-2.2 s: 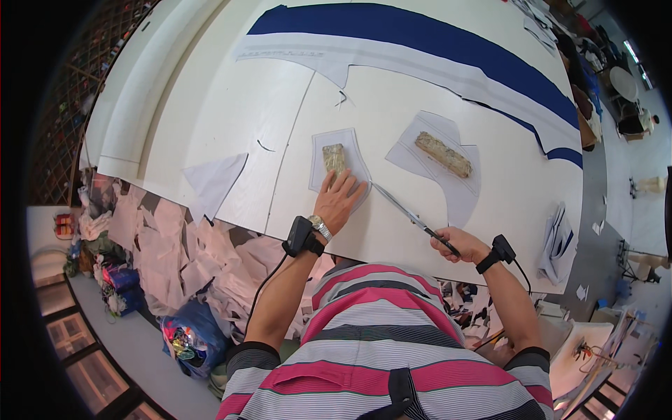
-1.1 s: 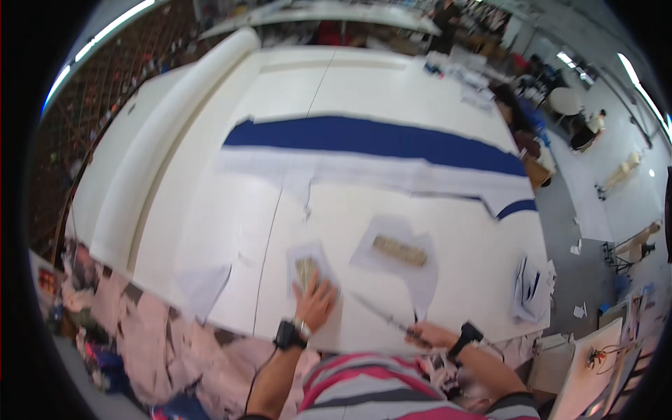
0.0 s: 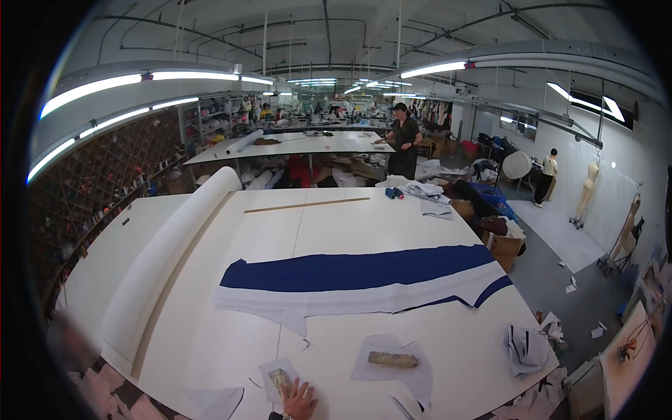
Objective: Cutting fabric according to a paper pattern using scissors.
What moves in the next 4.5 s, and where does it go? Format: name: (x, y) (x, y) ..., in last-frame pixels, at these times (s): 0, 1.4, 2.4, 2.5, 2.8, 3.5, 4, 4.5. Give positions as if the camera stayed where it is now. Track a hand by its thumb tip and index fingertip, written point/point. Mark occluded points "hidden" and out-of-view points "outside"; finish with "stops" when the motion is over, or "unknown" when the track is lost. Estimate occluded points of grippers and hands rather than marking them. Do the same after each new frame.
large tailor's scissors: (404, 409) outside outside outside outside (427, 419) (424, 414) (424, 413)
long stone weight: (393, 359) (393, 359) (376, 392) (375, 393) (371, 396) stops
large notched paper pattern with fabric: (395, 373) (393, 375) (386, 398) (385, 400) (379, 404) stops
small paper pattern with fabric: (289, 374) (295, 389) stops
left hand: (315, 401)/(311, 388) (364, 397)/(365, 384) outside outside outside stops
right hand: outside outside outside outside outside outside (443, 418)/(453, 414) (444, 416)/(453, 413)

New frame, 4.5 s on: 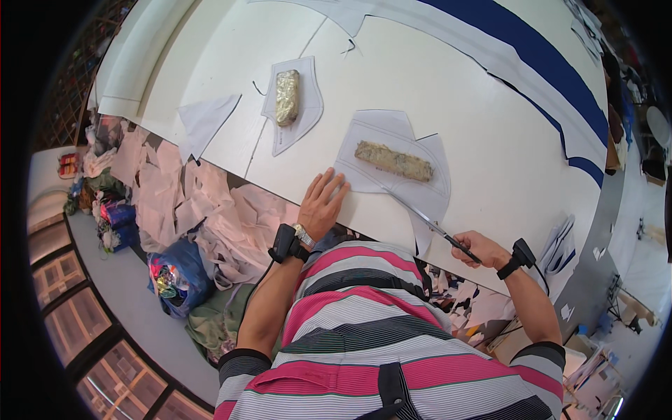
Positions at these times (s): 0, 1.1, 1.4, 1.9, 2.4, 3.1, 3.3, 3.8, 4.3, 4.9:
large tailor's scissors: (436, 227) (420, 213) (417, 209) (415, 203) (409, 196) (400, 191) (403, 201) (418, 254) (428, 262) (412, 265)
large notched paper pattern with fabric: (399, 182) (399, 182) (399, 182) (399, 182) (399, 182) (399, 182) (399, 182) (399, 182) (408, 182) (418, 175)
small triangular offcut: hidden hidden hidden hidden hidden (363, 184) (347, 197) hidden hidden hidden
left hand: (337, 199)/(347, 183) (340, 199)/(345, 186) (341, 199)/(346, 187) (342, 200)/(347, 187) (343, 200)/(347, 187) (344, 201)/(347, 189) (327, 211)/(329, 203) (328, 174)/(333, 158) (335, 184)/(341, 175) (381, 185)/(398, 169)
right hand: (449, 252)/(460, 255) (435, 239)/(447, 242) (433, 236)/(446, 238) (431, 229)/(444, 230) (428, 221)/(442, 221) (421, 214)/(437, 214) (424, 228)/(440, 227) (431, 281)/(433, 283) (429, 294)/(428, 296) (421, 290)/(401, 300)

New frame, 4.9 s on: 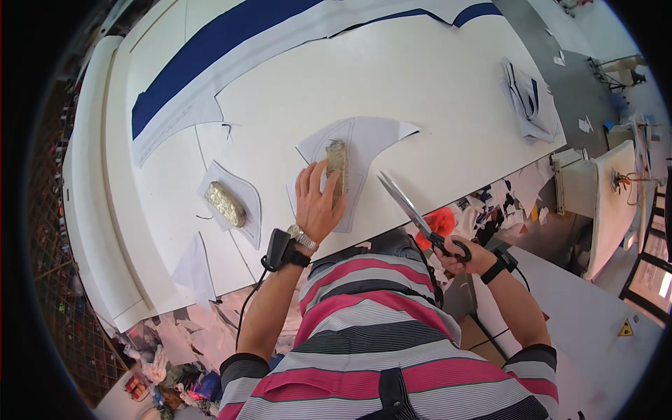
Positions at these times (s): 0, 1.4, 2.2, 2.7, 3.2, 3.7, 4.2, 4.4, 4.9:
large tailor's scissors: (423, 225) (419, 216) (414, 212) (419, 203) (419, 200) (419, 198) (418, 201) (416, 202) (407, 210)
long stone weight: (336, 172) (323, 163) stops
left hand: (341, 196)/(339, 173) (345, 189)/(350, 168) (345, 188)/(349, 167) (345, 188)/(349, 167) (346, 189)/(349, 167) (346, 189)/(349, 168) (346, 189)/(349, 167) (346, 188)/(350, 166) (315, 159)/(322, 138)
right hand: (447, 236)/(442, 256) (446, 228)/(448, 245) (436, 224)/(441, 235) (439, 219)/(435, 226) (438, 220)/(436, 226) (438, 219)/(437, 223) (435, 223)/(442, 227) (432, 223)/(440, 228) (420, 231)/(430, 238)

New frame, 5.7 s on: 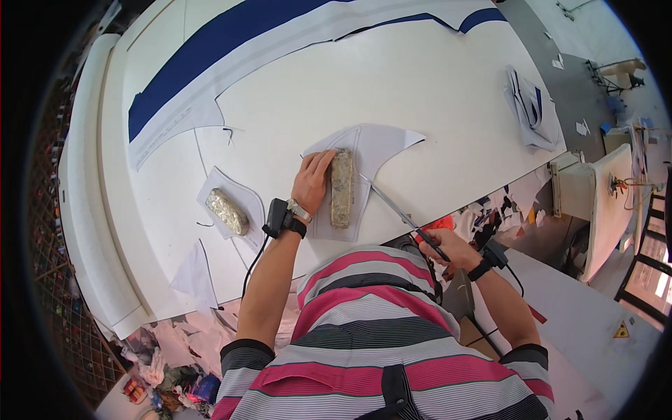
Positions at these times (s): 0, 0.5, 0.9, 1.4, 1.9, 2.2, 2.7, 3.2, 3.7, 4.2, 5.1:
large tailor's scissors: (407, 220) (401, 219) (397, 220) (393, 220) (387, 219) (383, 220) (374, 223) (370, 220) (423, 248) (459, 230) (480, 172)
long stone weight: (341, 188) (345, 192) (345, 193) (345, 193) (346, 193) (346, 191) (345, 190) (345, 190) (340, 188) (371, 177) (351, 181)
large notched paper pattern with fabric: (361, 165) (361, 164) (360, 163) (360, 161) (359, 159) (359, 159) (358, 155) (358, 155) (367, 174) (385, 190) (350, 165)
left hand: (321, 172)/(333, 150) (321, 175)/(331, 152) (320, 177)/(329, 154) (320, 178)/(328, 156) (320, 180)/(326, 157) (319, 180)/(326, 157) (319, 182)/(326, 158) (319, 181)/(325, 156) (331, 161)/(347, 148) (375, 164)/(394, 158) (410, 211)/(389, 188)
right hand: (417, 244)/(427, 252) (411, 245)/(417, 252) (407, 244)/(414, 254) (402, 244)/(409, 254) (393, 243)/(400, 253) (389, 244)/(392, 254) (378, 248)/(372, 257) (372, 245)/(371, 256) (428, 281)/(429, 288) (465, 258)/(467, 266) (503, 181)/(510, 183)

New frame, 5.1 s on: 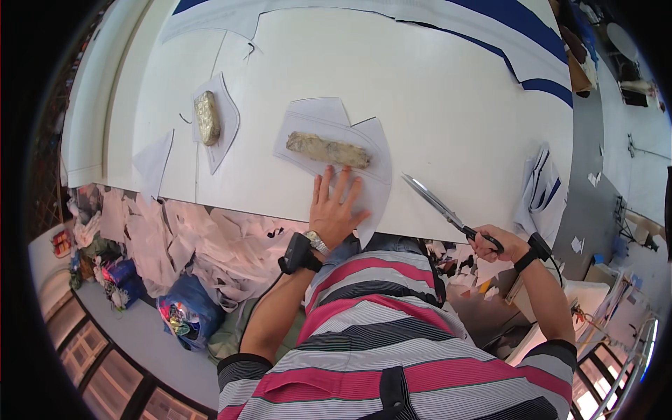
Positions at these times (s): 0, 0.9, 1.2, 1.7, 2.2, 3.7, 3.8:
large tailor's scissors: (455, 218) (449, 177) (447, 172) (446, 175) (448, 179) (435, 214) (435, 214)
right hand: (472, 240)/(477, 246) (477, 189)/(488, 184) (477, 183)/(487, 174) (477, 189)/(488, 181) (477, 194)/(489, 186) (451, 238)/(459, 240) (451, 238)/(459, 240)

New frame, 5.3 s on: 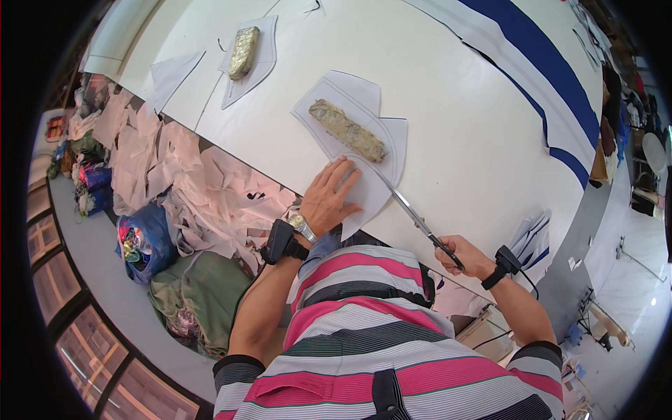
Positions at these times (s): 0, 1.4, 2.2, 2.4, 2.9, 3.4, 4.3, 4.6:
large tailor's scissors: (421, 223) (421, 210) (421, 204) (420, 214) (419, 252) (400, 256) (363, 253) (359, 244)
curved pointed offcut: hidden (368, 199) (368, 199) (358, 213) hidden hidden hidden hidden
left hand: (357, 208)/(360, 171) (357, 210)/(360, 171) (357, 211)/(361, 173) (341, 220)/(345, 194) (328, 188)/(337, 173) (342, 193)/(357, 179) (343, 196)/(365, 189) (346, 194)/(367, 184)
right hand: (432, 251)/(440, 257) (435, 237)/(446, 243) (436, 231)/(449, 235) (437, 241)/(449, 244) (428, 280)/(427, 286) (404, 285)/(401, 296) (371, 286)/(346, 289) (349, 272)/(338, 275)

